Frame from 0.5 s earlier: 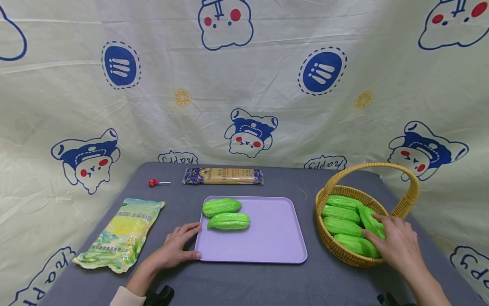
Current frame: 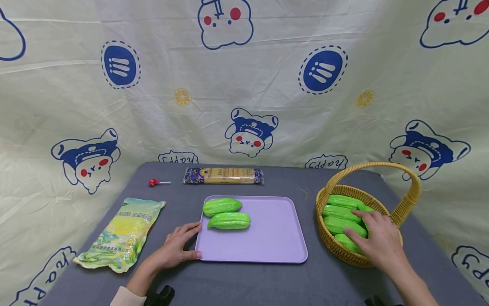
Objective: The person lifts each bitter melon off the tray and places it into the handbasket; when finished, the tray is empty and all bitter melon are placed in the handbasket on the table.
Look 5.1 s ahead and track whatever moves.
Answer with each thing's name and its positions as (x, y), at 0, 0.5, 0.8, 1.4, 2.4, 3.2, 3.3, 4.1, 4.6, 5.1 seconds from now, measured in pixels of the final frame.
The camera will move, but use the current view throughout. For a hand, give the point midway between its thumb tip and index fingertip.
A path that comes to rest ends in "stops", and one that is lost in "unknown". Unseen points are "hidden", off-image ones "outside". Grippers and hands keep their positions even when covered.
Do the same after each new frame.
green bitter melon: (229, 221) (229, 221) (229, 221) (229, 221) (229, 221) (229, 221) (229, 221) (232, 221) (241, 223) (256, 226)
right hand: (353, 219) (332, 222) (316, 223) (285, 226) (255, 220) (248, 218) (248, 218) (251, 218) (260, 220) (276, 223)

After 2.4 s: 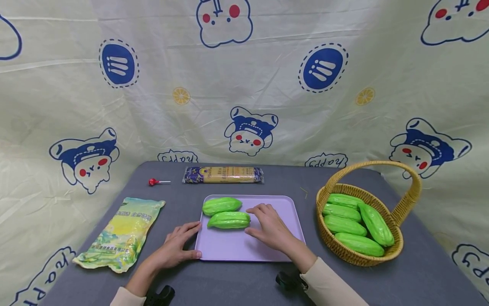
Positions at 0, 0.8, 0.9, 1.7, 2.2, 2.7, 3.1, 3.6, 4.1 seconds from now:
green bitter melon: (229, 220) (229, 220) (229, 220) (232, 221) (241, 222) (256, 225) (271, 225) (295, 222) (323, 219)
right hand: (255, 219) (248, 217) (248, 217) (251, 218) (260, 219) (276, 223) (291, 223) (317, 222) (344, 220)

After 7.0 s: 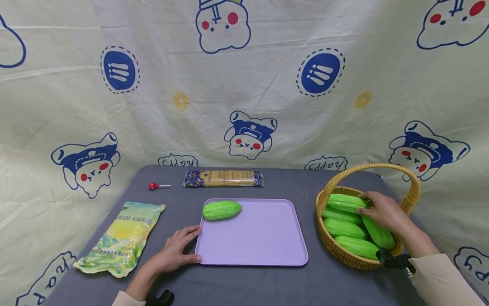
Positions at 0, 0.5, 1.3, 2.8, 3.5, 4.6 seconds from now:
right hand: (362, 202) (359, 201) (357, 200) (357, 198) (359, 204) (321, 230)

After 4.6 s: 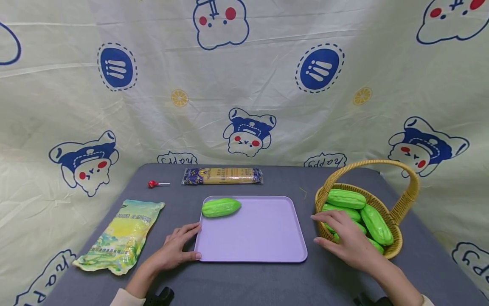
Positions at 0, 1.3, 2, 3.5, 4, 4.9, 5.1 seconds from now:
right hand: (320, 227) (260, 223) (248, 212) (236, 204) (236, 204) (239, 204) (241, 204)

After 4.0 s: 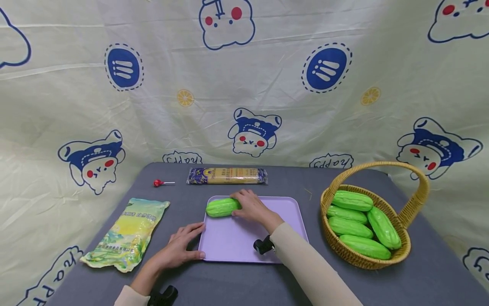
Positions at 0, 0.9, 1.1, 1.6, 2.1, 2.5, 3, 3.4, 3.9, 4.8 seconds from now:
green bitter melon: (225, 207) (227, 207) (228, 207) (238, 206) (254, 206) (269, 207) (293, 213) (314, 217) (340, 217) (356, 215)
right hand: (240, 204) (243, 205) (245, 204) (255, 204) (271, 205) (287, 207) (311, 213) (330, 216) (355, 218) (372, 214)

